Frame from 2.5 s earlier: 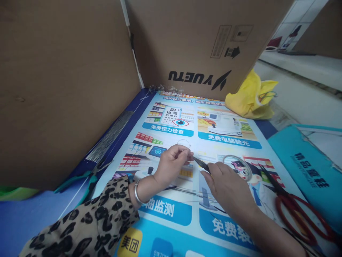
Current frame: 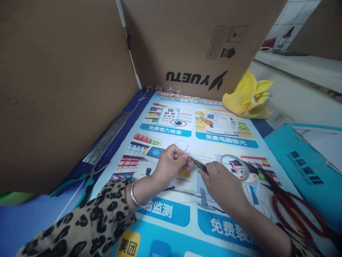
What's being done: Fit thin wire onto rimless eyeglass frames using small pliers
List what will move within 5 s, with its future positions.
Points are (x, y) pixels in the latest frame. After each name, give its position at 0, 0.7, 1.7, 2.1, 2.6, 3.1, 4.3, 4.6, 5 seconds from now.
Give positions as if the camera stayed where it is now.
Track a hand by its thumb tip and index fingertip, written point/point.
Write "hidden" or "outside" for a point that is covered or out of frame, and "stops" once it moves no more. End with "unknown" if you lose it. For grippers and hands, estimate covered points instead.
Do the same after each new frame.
small yellow-handled pliers: (203, 167) (202, 167) (201, 168) (201, 168) (202, 169) (202, 167) (201, 171) (201, 172) (200, 174)
left hand: (190, 154)/(183, 155) (189, 154)/(184, 156) (189, 155)/(183, 157) (190, 155)/(183, 156) (190, 156)/(183, 157) (190, 155)/(184, 157) (194, 160)/(189, 163) (193, 161)/(190, 165) (193, 164)/(188, 165)
right hand: (201, 170)/(206, 173) (201, 171)/(206, 172) (200, 171)/(205, 172) (200, 171)/(205, 173) (199, 171)/(205, 174) (199, 171)/(205, 174) (203, 175)/(210, 175) (204, 177)/(209, 175) (203, 178)/(209, 177)

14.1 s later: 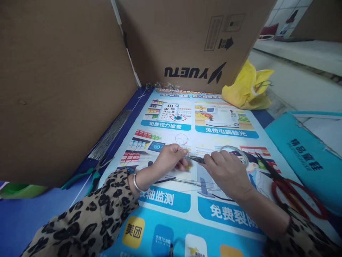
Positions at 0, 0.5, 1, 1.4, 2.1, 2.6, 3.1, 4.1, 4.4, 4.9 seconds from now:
small yellow-handled pliers: (201, 160) (201, 160) (197, 163) (195, 165) (195, 165) (195, 166) (195, 166) (195, 166) (199, 163) (199, 162)
left hand: (189, 150)/(183, 156) (187, 148)/(185, 154) (185, 152)/(183, 155) (182, 153)/(181, 155) (182, 154)/(182, 156) (178, 153)/(180, 151) (177, 154)/(181, 152) (178, 153)/(183, 149) (188, 153)/(183, 149) (187, 155)/(185, 155)
right hand: (203, 163)/(209, 163) (202, 163)/(209, 163) (203, 164)/(205, 163) (202, 166)/(202, 164) (197, 168)/(203, 167) (197, 168)/(203, 167) (201, 166)/(202, 165) (196, 170)/(203, 169) (199, 166)/(207, 167) (200, 165)/(207, 166)

